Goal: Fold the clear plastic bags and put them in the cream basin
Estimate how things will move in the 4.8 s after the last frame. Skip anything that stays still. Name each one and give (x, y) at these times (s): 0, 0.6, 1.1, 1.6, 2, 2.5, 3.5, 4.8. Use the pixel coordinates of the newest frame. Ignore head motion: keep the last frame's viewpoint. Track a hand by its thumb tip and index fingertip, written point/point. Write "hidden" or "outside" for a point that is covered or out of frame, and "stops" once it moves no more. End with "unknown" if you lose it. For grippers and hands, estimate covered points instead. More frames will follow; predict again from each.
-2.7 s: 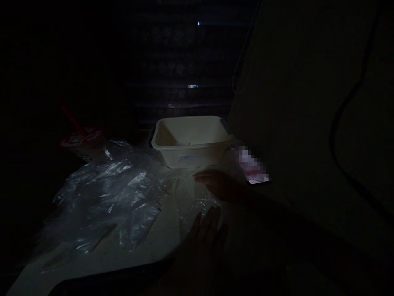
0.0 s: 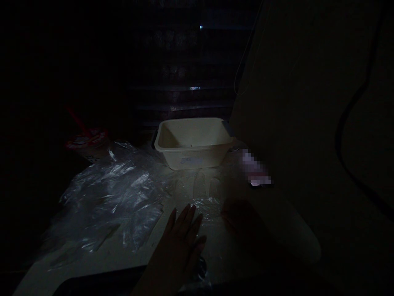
clear plastic glove-shaped bag: (207, 219) (206, 219) (207, 219) (209, 219) (212, 218) (212, 220) (209, 224) (206, 227)
left hand: (200, 242)/(205, 217) (200, 239)/(204, 212) (199, 241)/(206, 215) (209, 237)/(216, 221) (208, 234)/(217, 213) (209, 237)/(216, 215) (195, 230)/(209, 212) (185, 272)/(202, 251)
right hand: (227, 216)/(222, 218) (218, 220)/(217, 224) (230, 218)/(220, 211) (232, 221)/(223, 215) (230, 226)/(218, 210) (230, 231)/(220, 210) (240, 230)/(224, 221) (237, 261)/(226, 244)

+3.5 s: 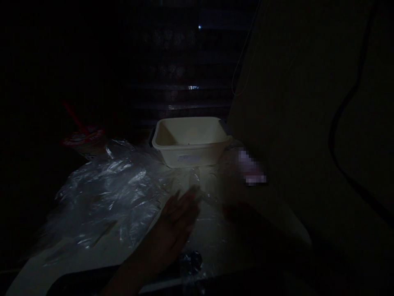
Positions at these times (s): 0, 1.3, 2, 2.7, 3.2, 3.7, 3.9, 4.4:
clear plastic glove-shaped bag: (205, 220) (202, 223) (200, 221) (200, 214) stops
left hand: (191, 226)/(205, 208) (181, 266)/(197, 246) (177, 227)/(185, 228) (180, 219)/(178, 216) (180, 223)/(182, 228) unknown
right hand: (236, 227)/(220, 218) (231, 255)/(222, 240) (224, 221)/(220, 213) (225, 217)/(220, 208) (225, 212)/(222, 203) stops

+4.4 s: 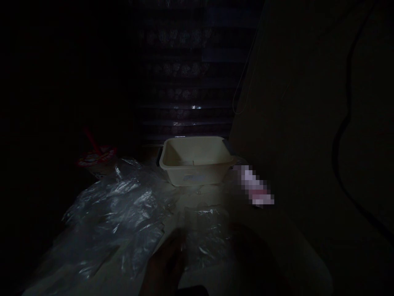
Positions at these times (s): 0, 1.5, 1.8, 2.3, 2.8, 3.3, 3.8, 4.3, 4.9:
left hand: (182, 252)/(186, 233) (204, 263)/(200, 234) (197, 257)/(197, 231) (210, 271)/(209, 239) outside/(228, 263) outside/(233, 266) outside/(230, 261) (198, 270)/(201, 236) (213, 256)/(202, 219)
right hand: (235, 237)/(231, 226) (232, 260)/(222, 232) (232, 249)/(221, 229) (219, 256)/(206, 227) (221, 234)/(210, 211) (222, 255)/(212, 224) (227, 258)/(214, 241) (229, 265)/(215, 242) (232, 262)/(218, 235)

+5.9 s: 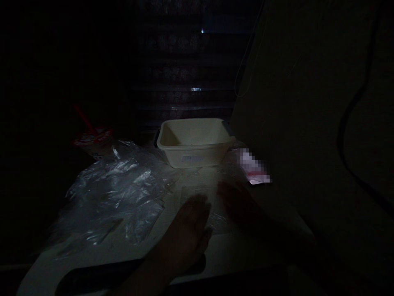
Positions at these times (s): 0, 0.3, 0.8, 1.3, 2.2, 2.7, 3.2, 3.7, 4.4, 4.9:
clear plastic glove-shaped bag: (206, 209) (203, 205) (204, 206) (204, 200) (199, 193) (203, 194) (202, 190) (201, 189) (200, 185) (202, 194)
left hand: (208, 229)/(212, 207) (215, 237)/(220, 228) (211, 236)/(221, 228) (188, 179)/(187, 181) (195, 189)/(195, 188) (195, 195)/(196, 193) (194, 193)/(194, 193) (192, 192)/(192, 194) (189, 190)/(188, 190) (186, 190)/(189, 188)
right hand: (226, 207)/(216, 195) (228, 203)/(220, 192) (229, 202)/(220, 193) (230, 166)/(211, 178) (216, 184)/(216, 188) (215, 187)/(221, 192) (217, 185)/(220, 189) (219, 185)/(217, 187) (221, 183)/(217, 181) (222, 185)/(218, 186)

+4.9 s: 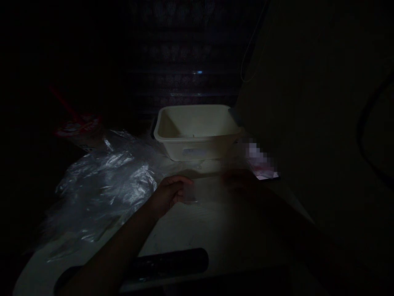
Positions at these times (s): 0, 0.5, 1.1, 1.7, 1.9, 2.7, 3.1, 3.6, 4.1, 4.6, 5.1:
left hand: (187, 186)/(191, 183) (186, 187)/(190, 187) (190, 183)/(187, 179) (198, 194)/(197, 177) (200, 195)/(195, 177) (201, 194)/(196, 177) (201, 197)/(199, 179) (202, 196)/(200, 179) (203, 197)/(199, 178) (199, 198)/(196, 180) (196, 201)/(198, 179)
right hand: (226, 180)/(221, 181) (231, 175)/(226, 181) (226, 178)/(222, 167) (229, 175)/(224, 164) (232, 174)/(228, 162) (200, 208)/(196, 184) (201, 207)/(197, 183) (207, 199)/(206, 178) (213, 191)/(215, 173) (214, 187)/(218, 171) (190, 201)/(189, 177)

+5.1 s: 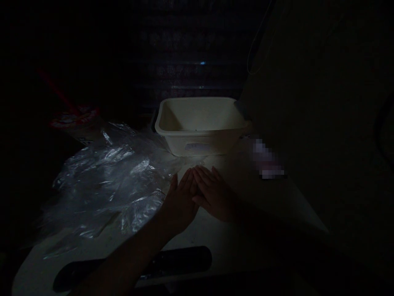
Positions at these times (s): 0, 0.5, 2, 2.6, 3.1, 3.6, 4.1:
clear plastic glove-shaped bag: (204, 183) (201, 183) (211, 184) (209, 185) (209, 190) (208, 193) (205, 194)
left hand: (198, 198)/(201, 175) (199, 196)/(199, 176) (202, 196)/(207, 175) (203, 191)/(200, 166) (197, 185)/(197, 189) (199, 189)/(199, 194) (196, 183)/(197, 184)
right hand: (192, 198)/(191, 173) (200, 197)/(200, 174) (223, 183)/(219, 174) (223, 176)/(222, 177) (222, 174)/(222, 174) (223, 172)/(218, 162) (213, 184)/(214, 187)

